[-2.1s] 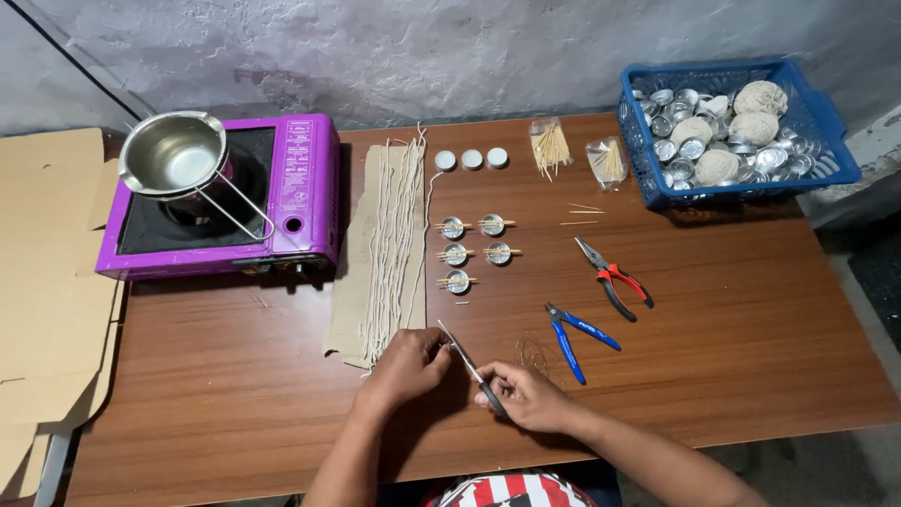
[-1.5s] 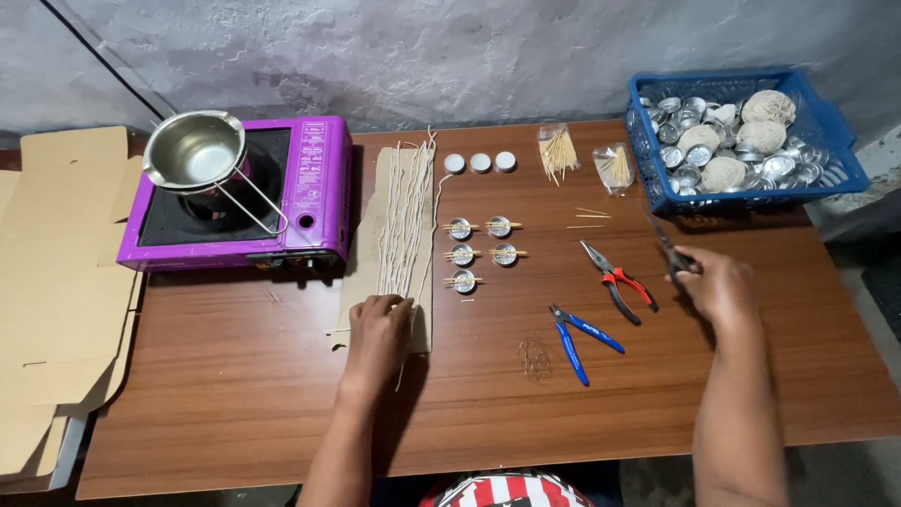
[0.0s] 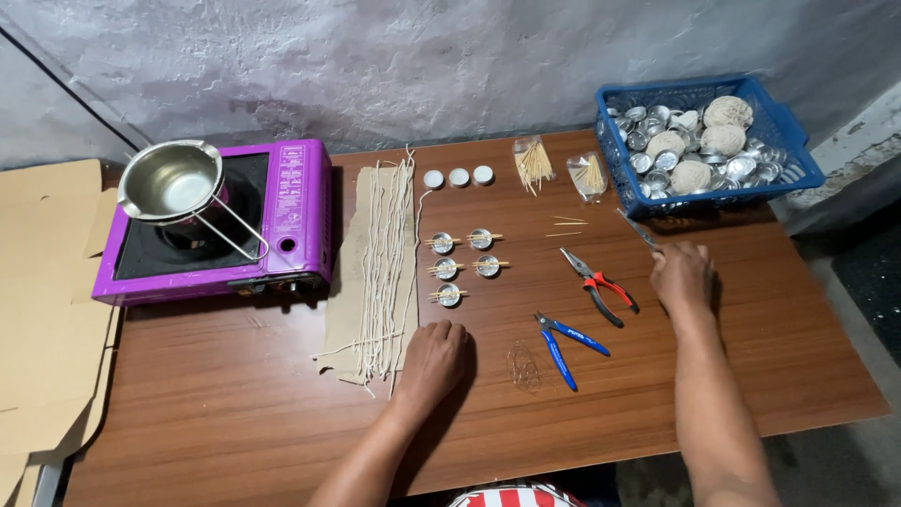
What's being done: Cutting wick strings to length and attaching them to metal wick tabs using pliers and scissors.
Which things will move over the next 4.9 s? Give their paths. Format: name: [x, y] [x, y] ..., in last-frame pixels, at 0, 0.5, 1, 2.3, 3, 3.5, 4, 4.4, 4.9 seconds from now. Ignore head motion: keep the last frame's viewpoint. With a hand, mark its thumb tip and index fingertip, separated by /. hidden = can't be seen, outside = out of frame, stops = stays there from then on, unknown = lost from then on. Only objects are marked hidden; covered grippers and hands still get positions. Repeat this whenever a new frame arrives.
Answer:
pair of wooden toothpicks: hidden hidden hidden [543, 193] [522, 254] [475, 346] [475, 350] [470, 343] [479, 349]
left hand: [462, 343]/[456, 340] [450, 351]/[451, 349] [461, 349]/[454, 351] [453, 353]/[452, 350] [476, 343]/[478, 333] [469, 334]/[466, 326] [473, 341]/[466, 324] [463, 335]/[455, 323] [466, 356]/[470, 351]
right hand: [656, 261]/[655, 252] [553, 203]/[541, 187] [536, 206]/[529, 193] [543, 201]/[557, 210] [533, 271]/[531, 273] [482, 348]/[483, 341] [483, 354]/[482, 349] [482, 346]/[476, 339] [486, 353]/[486, 354]

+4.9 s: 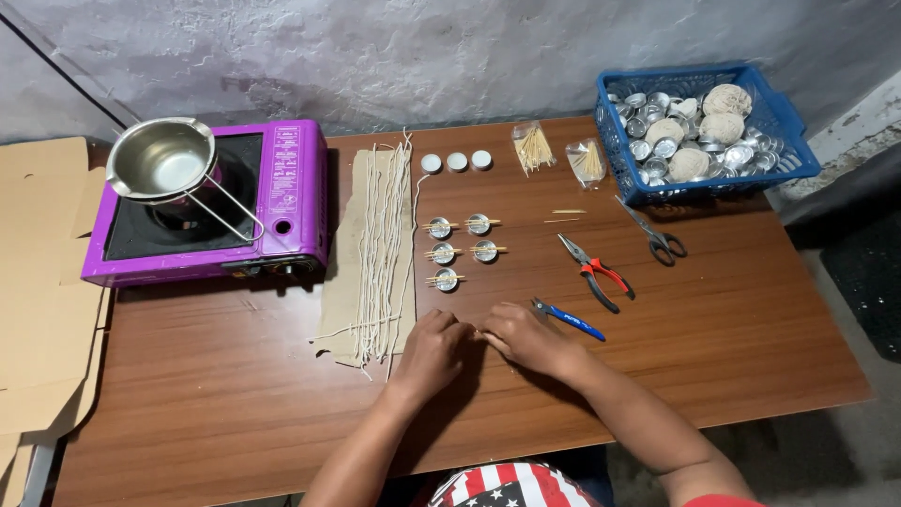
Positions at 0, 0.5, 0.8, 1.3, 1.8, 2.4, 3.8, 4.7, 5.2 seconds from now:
blue wire cutters: [566, 318] [553, 321] [577, 300] stops
pair of wooden toothpicks: [477, 331] [465, 323] [475, 331] [503, 351] [497, 344] [485, 328] [493, 338] [495, 344] [499, 363]
tangle of thin copper wire: [520, 355] [520, 355] [520, 355] [509, 359] [498, 364] [519, 360] [499, 367] [502, 373] [513, 371]
left hand: [464, 338]/[469, 333] [459, 329]/[458, 328] [466, 338]/[468, 334] [492, 358]/[497, 352] [486, 349]/[486, 344] [481, 336]/[482, 325] [487, 343]/[487, 344] [486, 349]/[487, 348] [488, 367]/[492, 368]
right hand: [484, 335]/[484, 336] [562, 325]/[550, 311] [547, 327]/[543, 325] [504, 362]/[511, 363] [492, 353]/[497, 353] [512, 341]/[507, 338] [495, 347]/[492, 346] [494, 352]/[490, 348] [500, 352]/[506, 352]

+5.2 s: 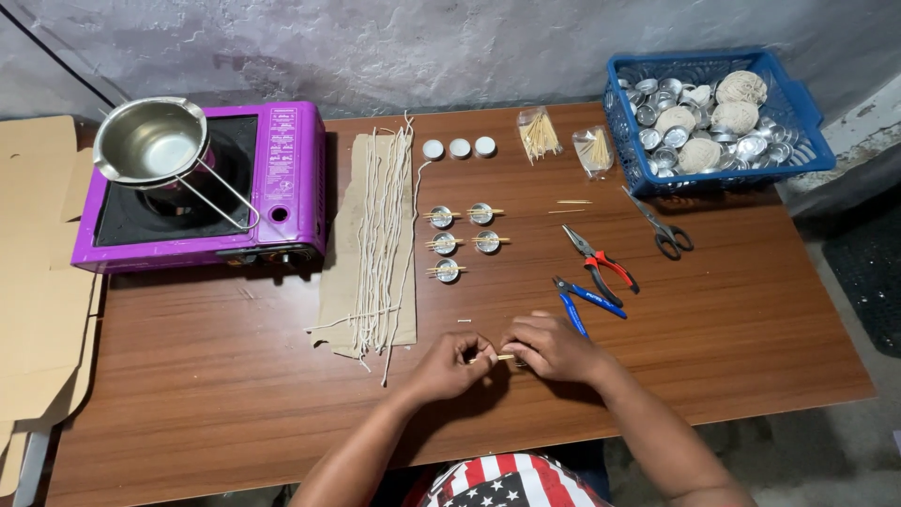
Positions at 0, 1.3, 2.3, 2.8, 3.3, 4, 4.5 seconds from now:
pair of wooden toothpicks: [501, 358] [501, 361] [488, 331] [496, 332] [495, 334] [494, 336] [489, 329]
tangle of thin copper wire: [515, 366] [504, 372] [481, 366] [495, 364] [509, 362] [518, 335] [525, 313]
left hand: [490, 361]/[494, 362] [494, 363]/[497, 365] [481, 333]/[486, 331] [488, 335]/[492, 332] [490, 337]/[489, 328] [489, 341]/[490, 337] [488, 339]/[491, 337]
right hand: [503, 347]/[508, 346] [500, 354]/[496, 353] [491, 340]/[487, 338] [497, 337]/[498, 332] [502, 336]/[498, 336] [500, 334]/[495, 338] [539, 306]/[536, 300]

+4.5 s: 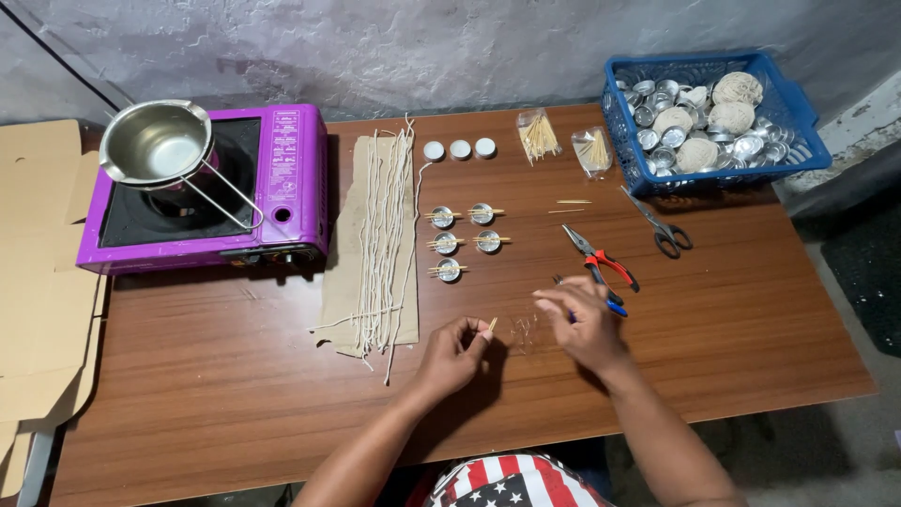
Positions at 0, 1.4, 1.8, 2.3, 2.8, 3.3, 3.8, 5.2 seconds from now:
blue wire cutters: [600, 296] [528, 358] [519, 355] [521, 355] [523, 356] [544, 342] [561, 326] [587, 333]
red and black needle-nose pliers: [594, 258] [594, 258] [594, 258] [594, 258] [594, 258] [594, 258] [594, 258] [529, 316]
left hand: [490, 337]/[493, 335] [485, 319]/[486, 322] stops
right hand: [541, 303]/[537, 298] [523, 365]/[510, 358] [510, 359]/[500, 355] [508, 359]/[498, 352] [507, 359]/[497, 354] [525, 351]/[531, 337] [547, 341]/[559, 297] [529, 330]/[524, 307]

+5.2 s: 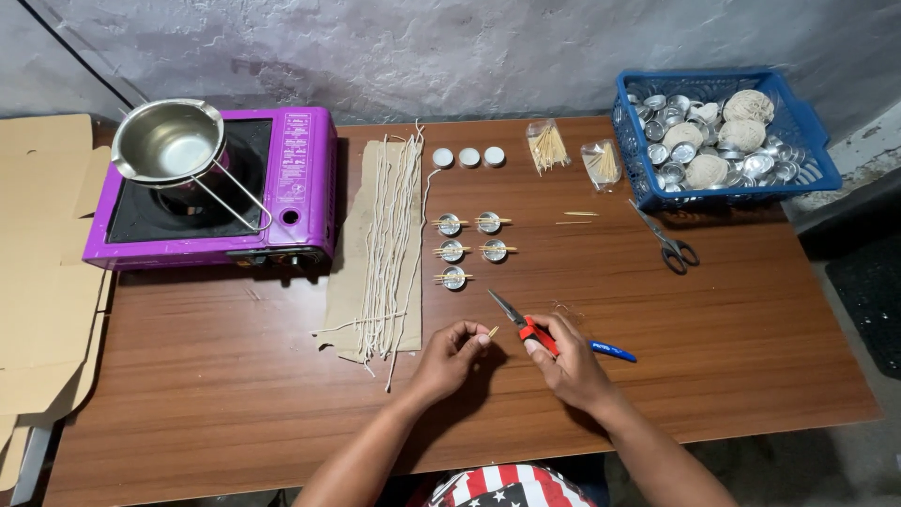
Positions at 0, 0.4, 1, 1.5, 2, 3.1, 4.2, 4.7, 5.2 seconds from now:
red and black needle-nose pliers: [531, 330] [518, 341] [521, 360] [507, 363] [529, 364] [539, 355] [542, 347] [533, 360] [527, 359]
left hand: [484, 337]/[488, 334] [487, 339]/[492, 339] [478, 330]/[477, 326] [475, 331]/[472, 324] [481, 341]/[483, 343] [485, 344]/[487, 342] [487, 340]/[482, 326] [490, 339]/[485, 326] [485, 338]/[485, 338]
right hand: [530, 343]/[525, 320] [518, 354]/[515, 328] [518, 383]/[529, 386] [503, 386]/[511, 388] [526, 391]/[537, 379] [540, 379]/[548, 368] [543, 378]/[556, 368] [534, 384]/[548, 381] [525, 384]/[540, 375]

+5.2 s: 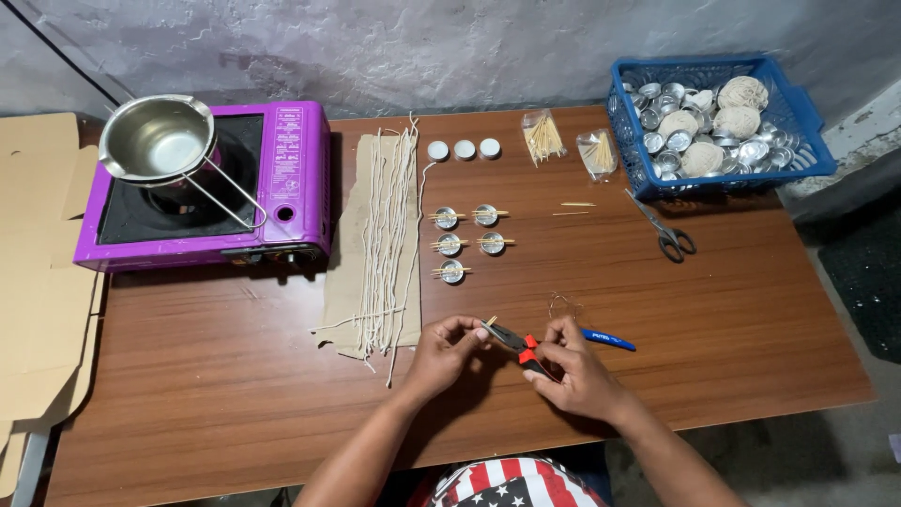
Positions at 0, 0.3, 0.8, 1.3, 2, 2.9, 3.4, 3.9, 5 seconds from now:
right hand: [527, 376]/[541, 366] [528, 387]/[530, 369] [531, 392]/[533, 371] [530, 382]/[533, 364] [531, 383]/[534, 369] [532, 389]/[537, 371] [530, 391]/[531, 374] [528, 390]/[550, 382] [528, 390]/[558, 387]

